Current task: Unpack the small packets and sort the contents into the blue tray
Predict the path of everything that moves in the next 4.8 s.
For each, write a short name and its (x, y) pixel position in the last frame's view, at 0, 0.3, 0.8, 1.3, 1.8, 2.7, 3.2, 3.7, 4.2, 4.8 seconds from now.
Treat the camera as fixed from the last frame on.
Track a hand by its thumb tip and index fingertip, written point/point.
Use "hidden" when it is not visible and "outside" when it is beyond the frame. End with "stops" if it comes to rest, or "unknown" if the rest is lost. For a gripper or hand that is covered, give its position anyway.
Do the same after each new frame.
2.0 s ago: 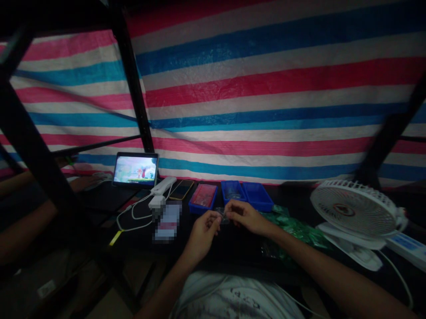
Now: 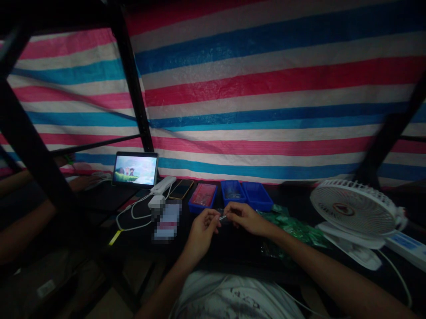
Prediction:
small clear packet: (222, 216) (222, 218) (222, 215) (223, 214) (226, 208) hidden hidden hidden hidden hidden
small green packet: hidden hidden hidden hidden hidden hidden hidden (228, 216) (220, 214) (220, 213)
right hand: (225, 215)/(226, 218) (225, 221)/(227, 222) (226, 211)/(222, 214) (226, 210)/(226, 212) (230, 205)/(230, 204) (232, 210)/(235, 210) (232, 216)/(233, 213) (229, 206)/(230, 212) (226, 214)/(229, 213) (226, 216)/(231, 216)

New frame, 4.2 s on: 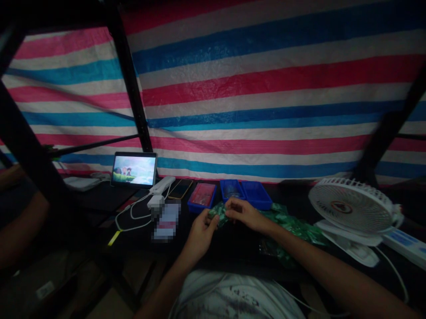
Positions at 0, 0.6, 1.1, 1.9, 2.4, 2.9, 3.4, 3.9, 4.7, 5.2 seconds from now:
left hand: (221, 215)/(219, 220) (222, 217)/(218, 222) (221, 216)/(218, 223) (218, 214)/(218, 208) (219, 215)/(218, 213) (219, 215)/(218, 214) (218, 214)/(219, 212) (217, 214)/(218, 209) (218, 214)/(221, 213) (217, 214)/(215, 210)
right hand: (225, 214)/(228, 212) (225, 215)/(231, 215) (225, 214)/(231, 216) (227, 206)/(224, 207) (225, 213)/(223, 204) (227, 209)/(224, 208) (227, 209)/(227, 204) (227, 208)/(229, 207) (228, 207)/(224, 207) (227, 209)/(229, 207)

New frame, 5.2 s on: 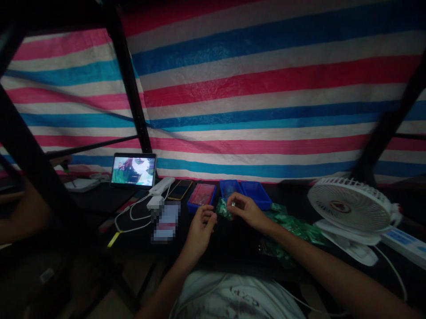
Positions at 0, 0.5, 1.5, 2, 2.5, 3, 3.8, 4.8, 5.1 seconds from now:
small green packet: (224, 208) (223, 214) (237, 188) (231, 190) (230, 194) (230, 194) hidden hidden hidden
right hand: (227, 209)/(229, 207) (225, 216)/(225, 207) (243, 187)/(239, 183) (238, 192)/(235, 185) (235, 199)/(232, 195) (237, 200)/(233, 198) (258, 188)/(257, 187) (246, 195)/(249, 200) (239, 203)/(242, 203)

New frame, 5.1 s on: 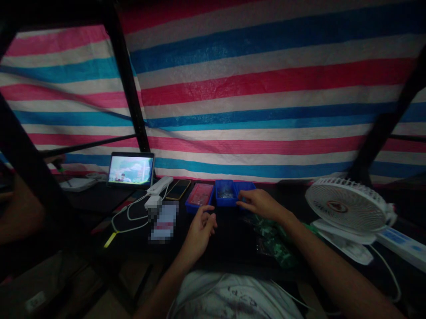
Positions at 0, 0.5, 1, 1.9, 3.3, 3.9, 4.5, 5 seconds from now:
small clear packet: hidden hidden (231, 220) (221, 218) (223, 218) (223, 225) (222, 223) (226, 221)
left hand: (215, 214)/(214, 210) (215, 214)/(215, 210) (215, 214)/(214, 210) (220, 220)/(221, 221) (220, 218)/(220, 222) (221, 220)/(221, 223) (221, 222)/(222, 224) (223, 223)/(223, 226)
right hand: (237, 203)/(240, 203) (233, 216)/(234, 211) (226, 214)/(224, 215) (223, 221)/(225, 218) (224, 220)/(222, 210) (222, 224)/(223, 223) (225, 223)/(226, 223) (225, 219)/(227, 216)

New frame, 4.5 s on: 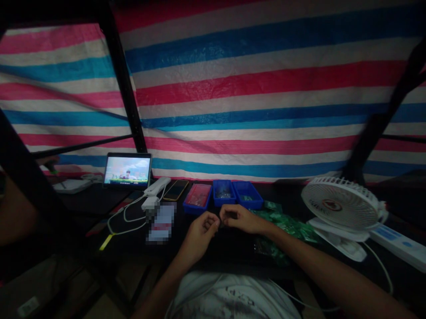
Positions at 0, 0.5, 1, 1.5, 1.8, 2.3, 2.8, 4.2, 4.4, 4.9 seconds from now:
small clear packet: (220, 223) (225, 221) (222, 220) (222, 217) (219, 216) (222, 219) (221, 220) hidden (224, 194) (224, 193)
left hand: (220, 222)/(220, 224) (221, 223)/(221, 226) (219, 218)/(221, 223) (220, 220)/(218, 223) (218, 219)/(216, 224) (214, 215)/(215, 215) (218, 219)/(217, 216) (215, 215)/(216, 213) stops
right hand: (223, 224)/(225, 224) (223, 219)/(225, 217) (223, 221)/(223, 221) (223, 212)/(220, 211) (222, 216)/(220, 214) (224, 207)/(221, 213) (222, 218)/(221, 212) unknown

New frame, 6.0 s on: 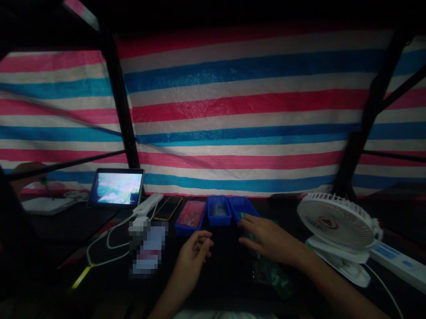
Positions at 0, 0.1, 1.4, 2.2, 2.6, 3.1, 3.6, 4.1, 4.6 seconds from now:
green and clear packet: hidden hidden (227, 240) (217, 222) (214, 227) (215, 230) (216, 223) (216, 230) (218, 231)
small green packet: (282, 284) (282, 284) (247, 268) (249, 265) stops
right hand: (242, 240)/(239, 232) (248, 250)/(242, 235) (235, 249)/(231, 244) (221, 222)/(221, 227) (219, 228)/(221, 225) (218, 233)/(218, 231) (220, 226)/(219, 225) (220, 226)/(220, 229) (219, 232)/(216, 220)

